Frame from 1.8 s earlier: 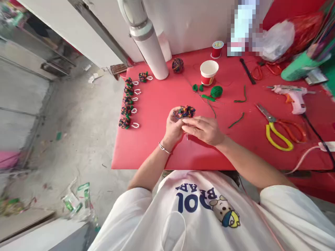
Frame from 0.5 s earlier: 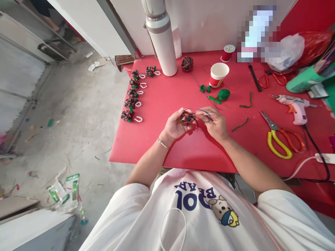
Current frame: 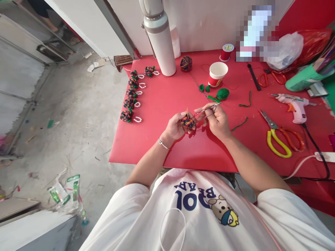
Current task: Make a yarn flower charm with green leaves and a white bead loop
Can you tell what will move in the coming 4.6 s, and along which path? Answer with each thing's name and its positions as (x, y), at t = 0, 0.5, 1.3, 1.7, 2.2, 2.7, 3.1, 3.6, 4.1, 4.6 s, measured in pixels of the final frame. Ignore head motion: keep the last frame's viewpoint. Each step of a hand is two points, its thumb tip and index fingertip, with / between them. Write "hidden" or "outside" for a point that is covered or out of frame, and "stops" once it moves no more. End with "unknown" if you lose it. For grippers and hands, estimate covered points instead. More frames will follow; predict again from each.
multicolored yarn flower: (189, 123) (181, 118) (179, 120) (181, 111) stops
left hand: (185, 107)/(190, 117) (176, 101)/(184, 116) (177, 102)/(181, 116) (179, 113)/(183, 106) (179, 116)/(185, 105) (178, 106)/(184, 104) stops
right hand: (206, 108)/(202, 109) (205, 112)/(200, 113) (232, 94)/(226, 93) (236, 92)/(230, 91) (237, 92)/(232, 91) (200, 115)/(198, 116) (201, 115)/(198, 117) (200, 117)/(197, 118) stops

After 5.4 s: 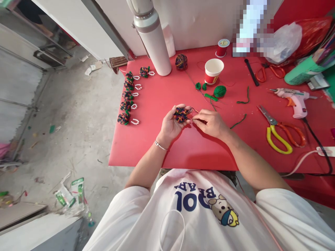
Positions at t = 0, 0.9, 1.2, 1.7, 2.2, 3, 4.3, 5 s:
multicolored yarn flower: (181, 114) (184, 116) (184, 116) (185, 115) (186, 114) (184, 114) (188, 114) (192, 118)
left hand: (176, 105)/(183, 105) (179, 108)/(186, 107) (180, 108)/(187, 107) (179, 108)/(180, 109) (181, 107)/(177, 111) (179, 105)/(176, 110) (183, 105)/(186, 109) (191, 108)/(192, 113)
right hand: (193, 120)/(191, 122) (193, 120)/(191, 121) (193, 119)/(190, 122) (194, 117)/(192, 118) (195, 117)/(192, 118) (195, 116)/(193, 118) (195, 116)/(193, 117) (197, 116)/(194, 114)

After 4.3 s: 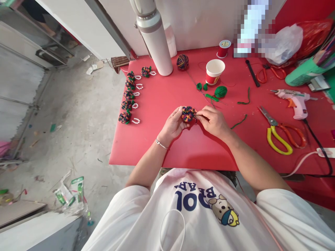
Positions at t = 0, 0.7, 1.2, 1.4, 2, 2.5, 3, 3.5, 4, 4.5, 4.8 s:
multicolored yarn flower: (188, 114) (193, 118) (203, 128) (205, 125) (203, 127) (201, 127) (199, 131) (198, 128) (198, 129) (199, 130) (200, 127)
long metal needle: hidden hidden hidden (206, 105) (212, 107) (218, 96) (207, 99) (218, 90) (244, 82) (265, 79) (266, 79)
left hand: (184, 105)/(187, 109) (192, 107)/(193, 113) (205, 118)/(204, 119) (202, 118)/(202, 115) (200, 117)/(209, 122) (199, 117)/(207, 121) (203, 120)/(204, 127) (184, 105)/(205, 123) (189, 107)/(206, 124) (190, 107)/(206, 125) (193, 112)/(205, 124)
right hand: (196, 115)/(194, 117) (198, 116)/(195, 114) (197, 112)/(199, 116) (204, 104)/(205, 110) (214, 91)/(214, 101) (216, 91)/(213, 100) (207, 102)/(204, 105) (210, 96)/(211, 98) (234, 83)/(232, 84) (252, 77)/(247, 78) (256, 79)/(251, 80)

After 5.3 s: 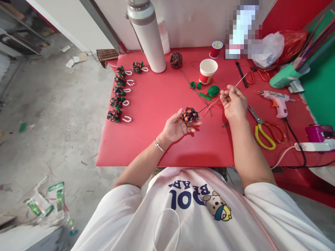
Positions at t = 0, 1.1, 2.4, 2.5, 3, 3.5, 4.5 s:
multicolored yarn flower: (189, 115) (183, 111) (188, 110) (188, 110) (187, 113) stops
long metal needle: (239, 82) (229, 86) (203, 104) (203, 104) (203, 104) hidden hidden
left hand: (182, 108)/(195, 112) (172, 103)/(187, 108) (184, 110)/(188, 112) (183, 111)/(188, 112) (182, 107)/(186, 111) (181, 106)/(188, 111) (185, 109)/(185, 111)
right hand: (229, 84)/(228, 86) (223, 86)/(222, 90) (191, 112)/(191, 112) (191, 112)/(192, 112) (191, 113)/(190, 114) stops

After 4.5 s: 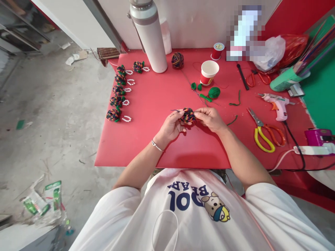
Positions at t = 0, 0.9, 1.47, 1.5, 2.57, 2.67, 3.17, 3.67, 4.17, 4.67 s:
multicolored yarn flower: (188, 116) (190, 114) (189, 115) (189, 115) (189, 126) stops
long metal needle: hidden hidden hidden hidden (207, 100) (209, 100) (209, 100) (209, 100) (209, 101) (214, 94)
left hand: (186, 110)/(186, 112) (188, 118)/(185, 114) (186, 116)/(185, 111) (186, 116)/(185, 111) (183, 112)/(178, 118) (204, 129)/(202, 129) (249, 188)/(248, 176) (181, 111)/(179, 113) (188, 117)/(185, 119) (189, 132)/(189, 121)
right hand: (193, 113)/(191, 116) (192, 114)/(196, 118) (191, 114)/(196, 119) (190, 114)/(196, 119) (195, 106)/(194, 110) (196, 104)/(194, 108) (194, 104)/(191, 106) (194, 107)/(191, 105) (196, 115)/(194, 118) (205, 102)/(202, 101)

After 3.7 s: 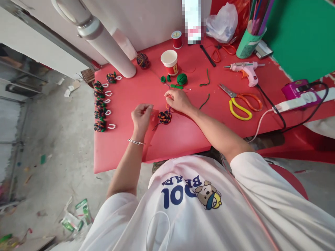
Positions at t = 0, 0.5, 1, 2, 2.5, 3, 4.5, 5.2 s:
multicolored yarn flower: (165, 117) (165, 117) (165, 118) (160, 115) (163, 117) (160, 115) (154, 108) (155, 109)
long metal needle: (180, 88) (177, 88) (175, 80) (188, 54) (187, 57) (177, 65) (171, 92) (171, 91)
left hand: (153, 105)/(154, 108) (158, 109)/(161, 112) (168, 123)/(166, 113) (164, 117)/(164, 110) (160, 117)/(162, 110) (153, 112)/(153, 114) (156, 110)/(156, 104) (152, 111)/(156, 104)
right hand: (168, 98)/(165, 98) (170, 105)/(170, 108) (168, 90)/(168, 90) (182, 61)/(177, 63) (183, 62)/(177, 67) (178, 70)/(178, 78) (169, 102)/(167, 103) (170, 101)/(168, 103)

